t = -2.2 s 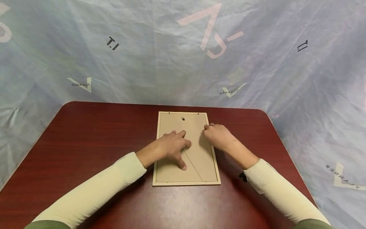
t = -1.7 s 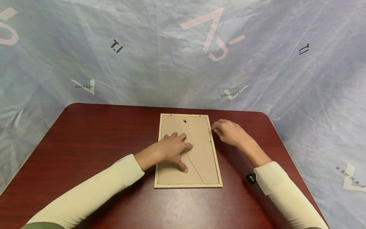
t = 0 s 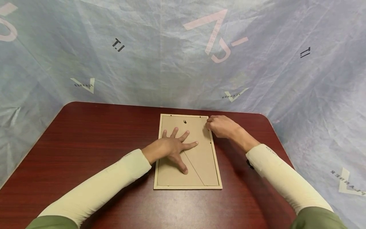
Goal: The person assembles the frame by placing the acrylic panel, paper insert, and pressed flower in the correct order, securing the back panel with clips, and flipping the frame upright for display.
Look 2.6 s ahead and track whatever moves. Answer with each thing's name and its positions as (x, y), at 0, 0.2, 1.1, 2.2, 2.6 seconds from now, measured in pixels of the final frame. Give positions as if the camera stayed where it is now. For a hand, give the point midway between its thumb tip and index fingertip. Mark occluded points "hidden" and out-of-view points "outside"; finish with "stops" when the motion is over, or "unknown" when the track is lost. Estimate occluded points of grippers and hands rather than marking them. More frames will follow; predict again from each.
right hand: (212, 128) (212, 128) (203, 130) (205, 129) (206, 129)

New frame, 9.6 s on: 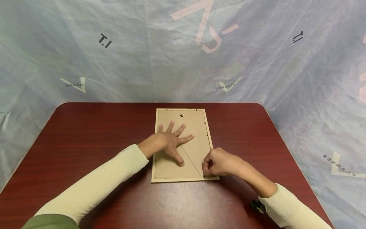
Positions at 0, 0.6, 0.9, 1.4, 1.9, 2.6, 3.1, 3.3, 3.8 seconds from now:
right hand: (209, 174) (207, 175) (207, 176) (206, 177) (196, 174) (176, 178) (168, 180) (168, 180) unknown

